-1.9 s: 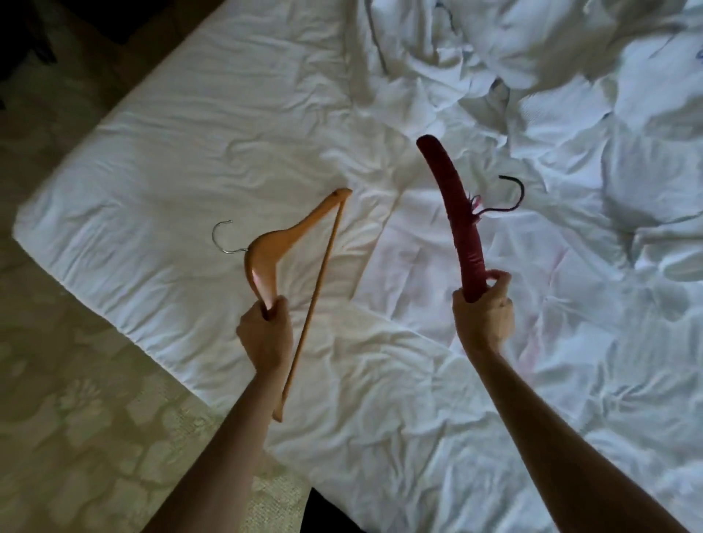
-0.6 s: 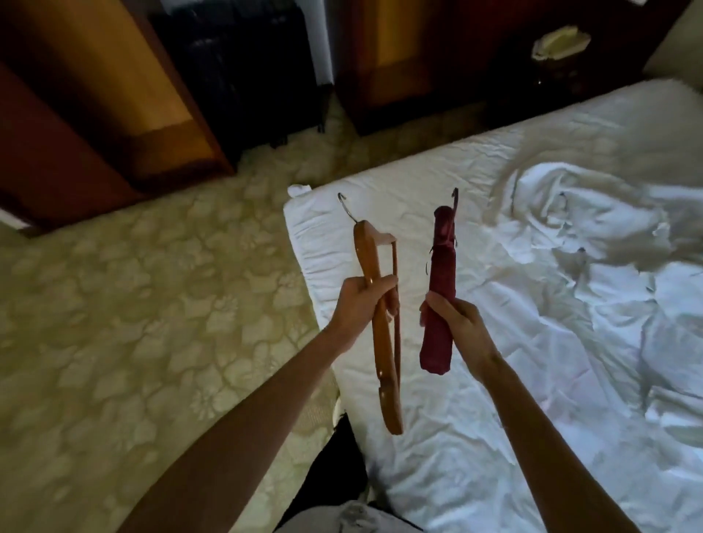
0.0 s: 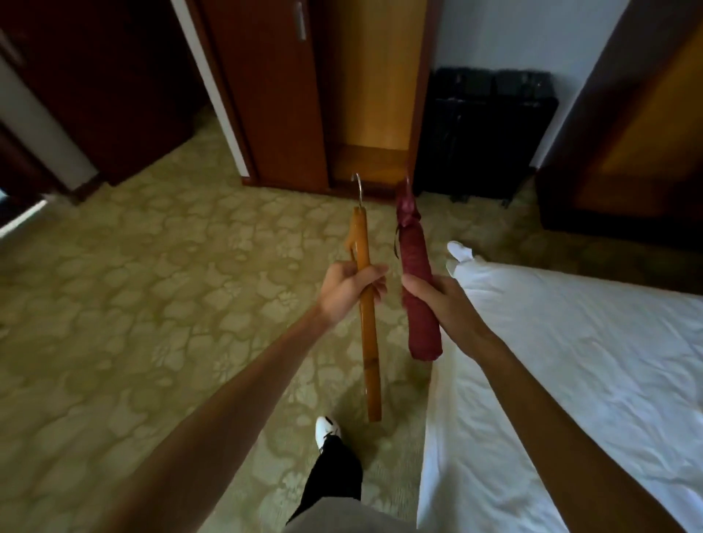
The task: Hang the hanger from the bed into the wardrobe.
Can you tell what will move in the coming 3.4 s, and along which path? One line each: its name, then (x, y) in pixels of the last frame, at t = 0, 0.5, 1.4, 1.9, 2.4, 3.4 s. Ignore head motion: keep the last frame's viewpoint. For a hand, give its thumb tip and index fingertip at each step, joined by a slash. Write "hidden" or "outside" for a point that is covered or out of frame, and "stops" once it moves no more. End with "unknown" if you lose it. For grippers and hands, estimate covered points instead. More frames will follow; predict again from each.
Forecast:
wooden hanger: (364, 269) (295, 145) (298, 35) outside outside outside
dark red padded hanger: (414, 255) (330, 130) (313, 24) outside outside outside
left hand: (385, 268)/(385, 285) (307, 135)/(311, 152) (306, 28)/(308, 37) outside outside outside
right hand: (402, 278)/(399, 296) (322, 144)/(321, 162) (307, 27)/(308, 44) outside outside outside

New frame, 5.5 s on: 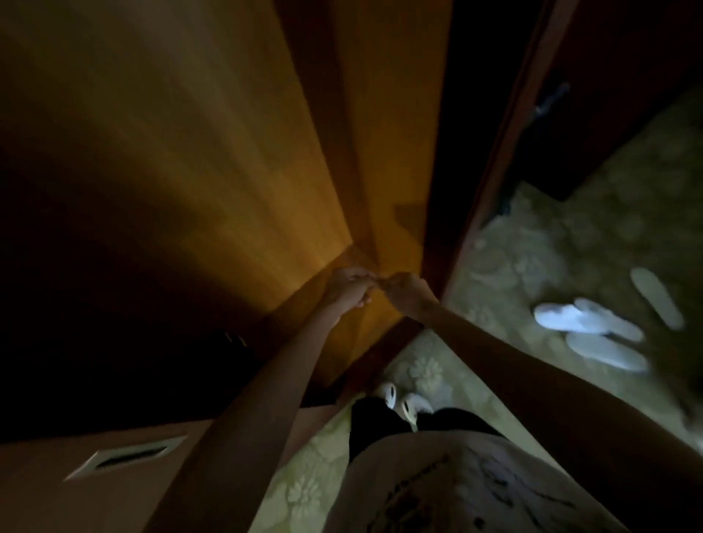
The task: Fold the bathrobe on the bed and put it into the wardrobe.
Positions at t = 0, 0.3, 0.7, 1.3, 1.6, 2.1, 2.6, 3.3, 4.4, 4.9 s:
left hand: (371, 280)/(374, 283) (436, 349)/(436, 353) (497, 442)/(492, 447) outside outside outside unknown
right hand: (383, 285)/(386, 291) (466, 358)/(462, 373) (521, 504)/(509, 505) outside outside outside unknown

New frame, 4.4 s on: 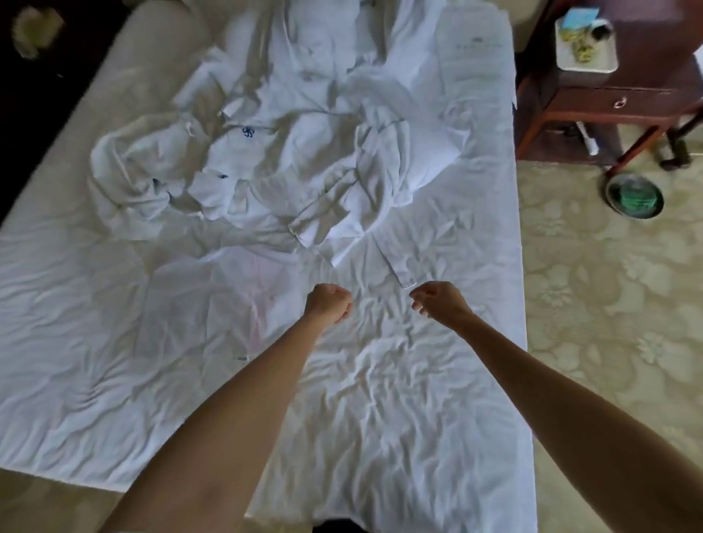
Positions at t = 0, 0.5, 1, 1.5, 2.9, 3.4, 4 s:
white bathrobe with blue logo: (308, 165) (308, 165) (328, 168) (380, 262) (387, 297) (379, 310) (399, 302)
left hand: (346, 299)/(352, 304) (319, 184)/(307, 168) (303, 159)/(298, 161) (412, 321)/(413, 322) (207, 257)/(209, 245) (310, 309)/(312, 281) (343, 241)/(345, 229)
right hand: (416, 297)/(412, 300) (373, 192)/(391, 185) (377, 178)/(376, 182) (424, 316)/(418, 337) (468, 299)/(470, 286) (457, 326)/(458, 304) (446, 331)/(449, 310)

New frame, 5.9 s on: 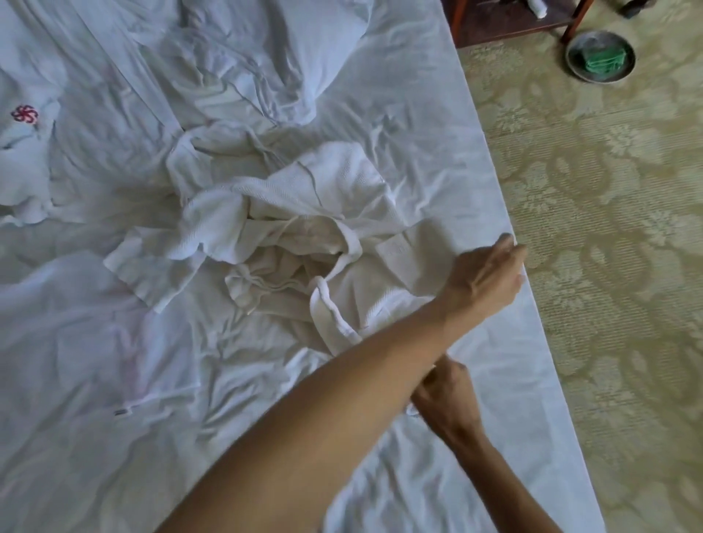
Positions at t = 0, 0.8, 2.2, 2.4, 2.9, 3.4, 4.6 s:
white bathrobe with blue logo: (324, 253) (322, 230) (313, 290) (314, 286) (304, 284) (303, 272) (306, 273)
left hand: (516, 271)/(516, 257) (167, 133)/(172, 133) (378, 305)/(360, 277) (339, 314)/(328, 291) (231, 369)/(232, 351) (219, 302)/(188, 324) (228, 315)/(230, 308)
right hand: (402, 369)/(407, 366) (394, 108)/(414, 113) (349, 388)/(354, 382) (367, 377)/(373, 365) (406, 317)/(402, 314) (401, 271)/(397, 264) (382, 310)/(380, 293)

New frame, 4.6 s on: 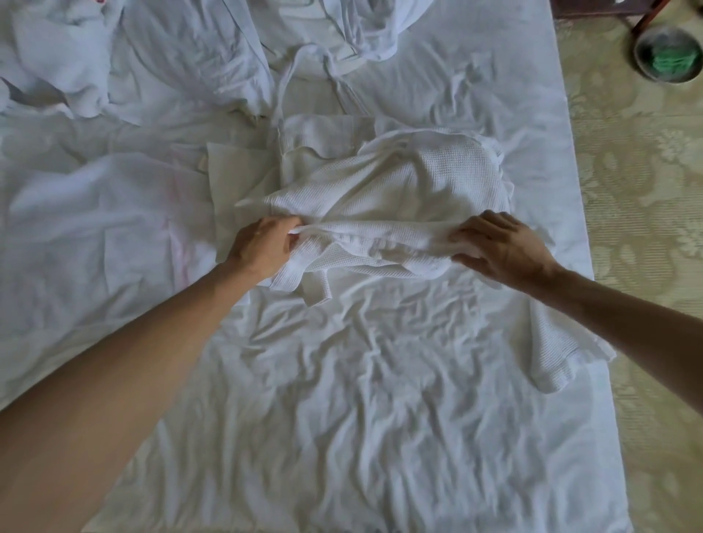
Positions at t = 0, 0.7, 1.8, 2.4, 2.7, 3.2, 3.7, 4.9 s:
white bathrobe with blue logo: (384, 203) (386, 206) (385, 211) (382, 215) (382, 214) (411, 189) (418, 153) hidden
left hand: (297, 234)/(297, 229) (298, 237)/(301, 231) (316, 262)/(295, 261) (316, 266)/(299, 266) (307, 258)/(292, 261) (263, 116)/(188, 125) (267, 43)/(209, 54) unknown
right hand: (457, 251)/(457, 234) (458, 265)/(449, 243) (437, 280)/(447, 269) (445, 280)/(448, 276) (446, 252)/(452, 241) (545, 83)/(562, 103) outside unknown

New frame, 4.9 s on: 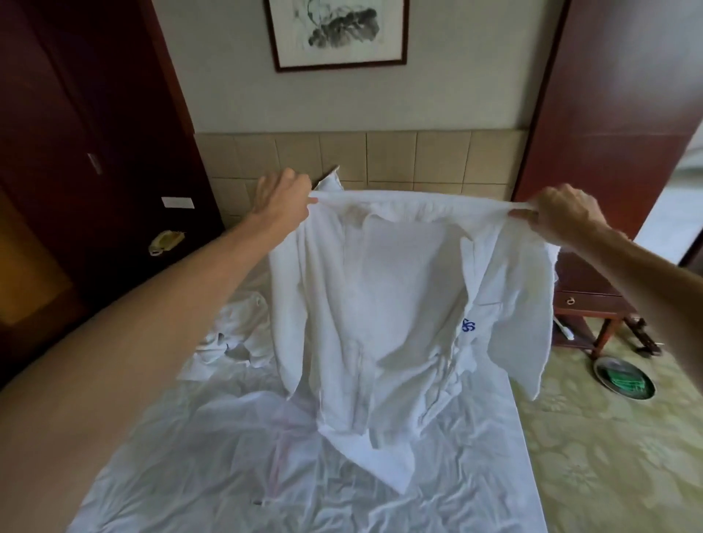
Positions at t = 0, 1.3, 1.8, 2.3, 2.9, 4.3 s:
white bathrobe with blue logo: (401, 313) (426, 319) hidden hidden (407, 421) (400, 479)
left hand: (311, 194)/(298, 192) (282, 152)/(304, 160) unknown
right hand: (507, 212)/(529, 214) (606, 165)/(586, 158) unknown

